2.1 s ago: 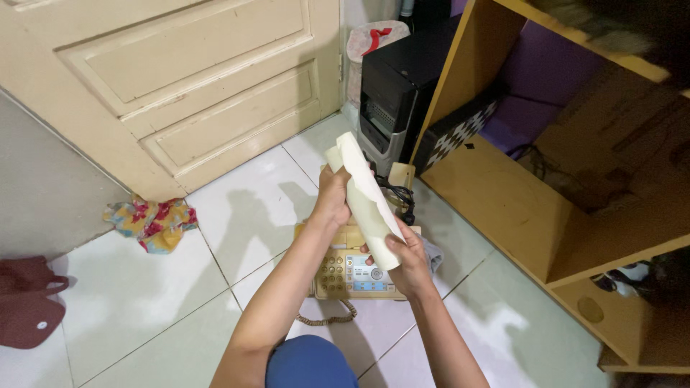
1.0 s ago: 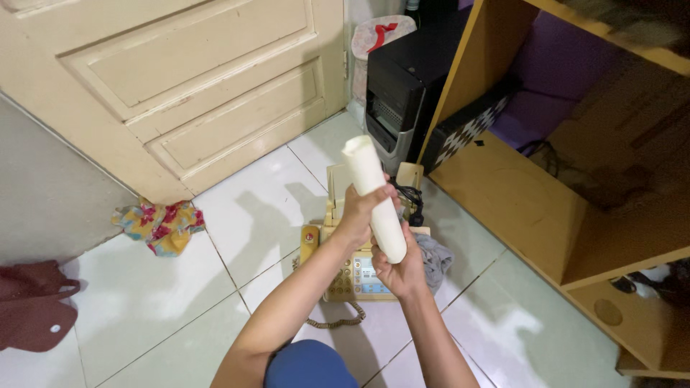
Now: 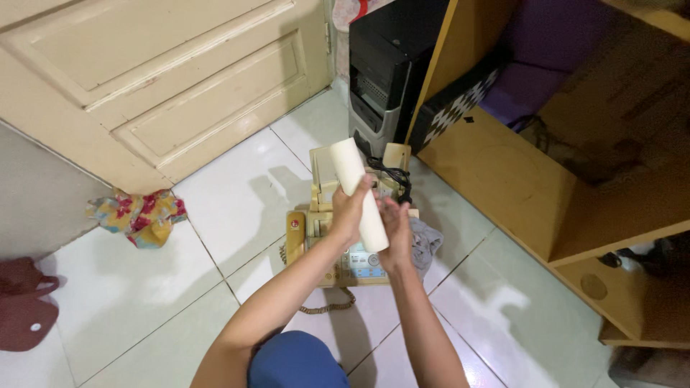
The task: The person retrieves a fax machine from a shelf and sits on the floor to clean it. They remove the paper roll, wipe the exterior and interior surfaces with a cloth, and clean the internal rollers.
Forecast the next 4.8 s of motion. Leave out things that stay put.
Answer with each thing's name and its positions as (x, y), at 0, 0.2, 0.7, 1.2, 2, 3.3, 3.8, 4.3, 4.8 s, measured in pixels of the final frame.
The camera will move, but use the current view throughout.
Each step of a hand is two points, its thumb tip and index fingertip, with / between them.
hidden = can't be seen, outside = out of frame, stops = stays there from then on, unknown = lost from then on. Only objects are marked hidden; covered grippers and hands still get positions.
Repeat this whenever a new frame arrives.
white fax paper roll: (359, 194) (340, 201) (348, 199) (368, 249) (390, 242) (321, 200) (344, 201) (341, 215) (344, 214)
grey cleaning cloth: (425, 244) (386, 221) (366, 226) (401, 216) (407, 222) (367, 224) (448, 221) (456, 183) (458, 149)
coiled black power cord: (392, 178) (392, 178) (392, 178) (392, 178) (392, 178) (392, 178) (390, 168) (386, 148) (386, 124)
left hand: (368, 177)/(370, 181) (325, 176)/(348, 191) (339, 188)/(350, 187) (387, 246)/(379, 235) (376, 268)/(379, 241) (315, 183)/(327, 191) (353, 187)/(353, 188) (354, 205)/(350, 201) (358, 204)/(353, 198)
right hand: (409, 205)/(384, 199) (394, 231)/(418, 214) (361, 243)/(382, 211) (391, 195)/(397, 178) (395, 210)/(395, 206) (344, 233)/(357, 220) (398, 197)/(416, 177) (407, 167)/(414, 157) (404, 133)/(415, 129)

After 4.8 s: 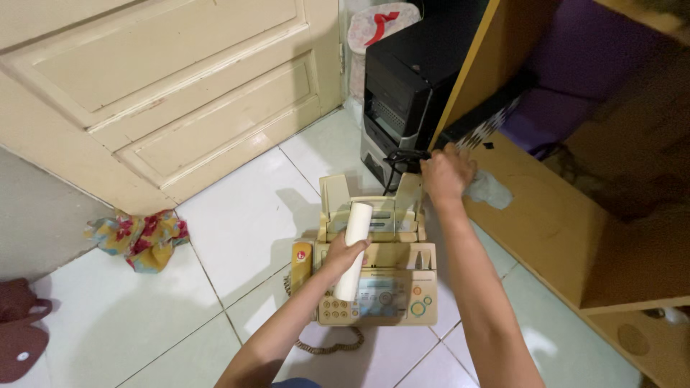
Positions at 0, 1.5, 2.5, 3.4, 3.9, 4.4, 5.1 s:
white fax paper roll: (354, 251) (384, 283) (383, 286) (365, 256) (349, 244) (367, 229) (376, 233)
grey cleaning cloth: (485, 189) (410, 259) (428, 240) (387, 263) (361, 321) (395, 294) (379, 286)
coiled black power cord: (405, 162) (441, 238) stops
left hand: (369, 242)/(363, 233) (402, 260)/(403, 270) (400, 258)/(394, 255) (367, 231)/(375, 235) (360, 235)/(361, 225) (382, 234)/(354, 218) (366, 229)/(375, 223)
right hand: (421, 164)/(433, 160) (388, 269)/(417, 245) (411, 244)/(435, 234) (377, 280)/(388, 258) (382, 282)/(372, 269) (375, 302)/(402, 282) (368, 289)/(386, 270)

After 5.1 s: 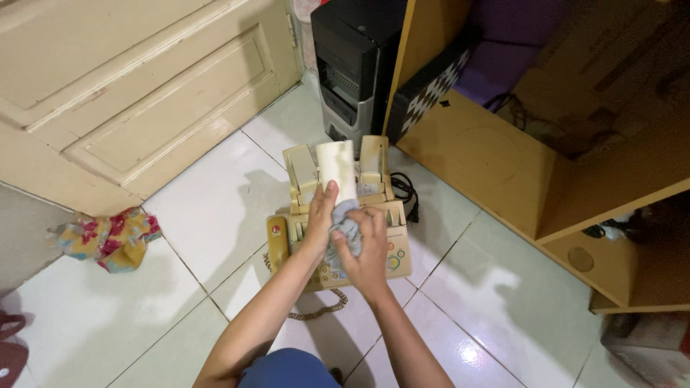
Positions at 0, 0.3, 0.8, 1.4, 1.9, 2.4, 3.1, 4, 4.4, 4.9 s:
white fax paper roll: (340, 189) (314, 191) (326, 196) (353, 209) (365, 197) (530, 273) (615, 247) (576, 239) (567, 249) (577, 250)
grey cleaning cloth: (345, 232) (353, 265) (362, 262) (428, 262) stops
black power adapter bundle with white packet: (620, 226) (620, 226) (620, 226) (620, 226) (620, 226) (620, 226) (620, 226) (620, 226) (637, 205) (630, 202)
left hand: (329, 184)/(339, 181) (300, 174)/(312, 171) (320, 176)/(323, 174) (359, 190)/(358, 189) (363, 181)/(362, 176) (538, 212)/(515, 202) (556, 242)/(550, 243) (555, 259)/(552, 264) (556, 272)/(546, 273) (567, 275)/(558, 279)
right hand: (334, 234)/(349, 215) (353, 267)/(349, 249) (360, 253)/(356, 231) (416, 224)/(433, 210) (378, 242)/(390, 198) (533, 321)/(541, 288) (598, 273)/(598, 261) (574, 253)/(577, 253) (617, 237)/(637, 227) (607, 214)/(609, 210)

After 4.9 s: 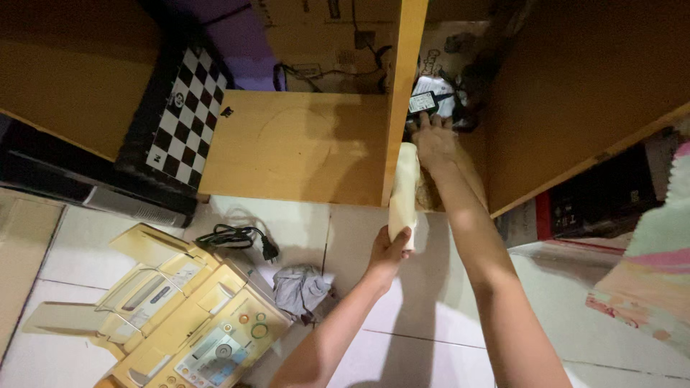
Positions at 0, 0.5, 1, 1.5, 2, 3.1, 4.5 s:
white fax paper roll: (404, 197) (403, 199) (401, 198) (405, 194) (408, 182) (408, 161) (392, 186)
black power adapter bundle with white packet: (433, 105) (435, 103) (433, 108) (442, 144) (444, 165) (437, 166) (437, 166)
left hand: (408, 229)/(409, 233) (405, 232)/(403, 232) (405, 232)/(404, 232) (409, 230)/(405, 230) (415, 218)/(408, 217) (417, 200)/(415, 194) (247, 233)/(234, 218)
right hand: (417, 135)/(418, 128) (421, 132)/(422, 128) (426, 140)/(426, 136) (440, 187)/(439, 176) (459, 209)/(454, 186) (426, 190)/(424, 171) (301, 310)/(288, 284)

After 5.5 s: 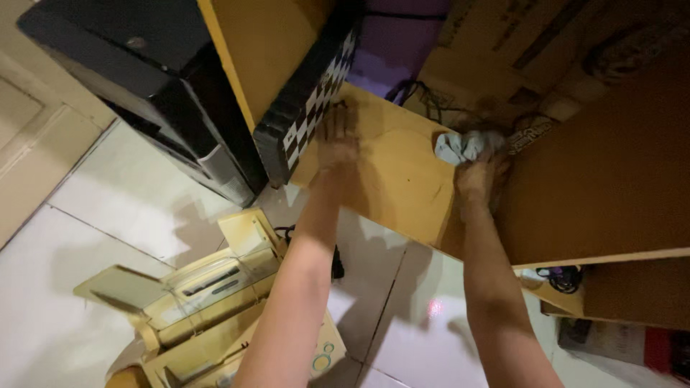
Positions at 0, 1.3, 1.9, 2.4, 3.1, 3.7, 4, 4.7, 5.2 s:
grey cleaning cloth: (466, 147) (348, 138) (386, 237) (437, 253) outside outside outside outside outside
small black scrap: (341, 105) hidden hidden (338, 267) hidden hidden hidden hidden hidden
left hand: (350, 143)/(341, 121) (343, 170)/(339, 164) (332, 197)/(328, 198) (337, 289)/(341, 273) (441, 277)/(460, 265) unknown
right hand: (464, 166)/(480, 152) (335, 158)/(334, 124) (327, 222)/(315, 191) (447, 273)/(456, 251) outside unknown

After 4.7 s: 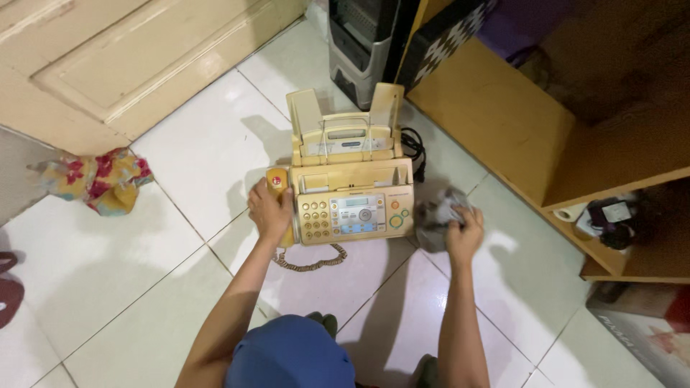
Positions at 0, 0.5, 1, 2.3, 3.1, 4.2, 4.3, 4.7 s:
grey cleaning cloth: (440, 220) (358, 195) (337, 190) (406, 231) (406, 231) (410, 219) (393, 227) (335, 234)
left hand: (290, 191)/(262, 177) (296, 193)/(266, 175) (296, 193)/(263, 177) (349, 227)/(338, 189) (337, 239)/(341, 228) (305, 245)/(308, 223) (304, 242)/(310, 227) (304, 246)/(307, 232)
right hand: (455, 224)/(454, 210) (360, 207)/(352, 176) (339, 216)/(329, 198) (360, 195)/(372, 181) (377, 237)/(375, 227) (436, 229)/(424, 209) (412, 235)/(399, 214) (357, 238)/(339, 225)

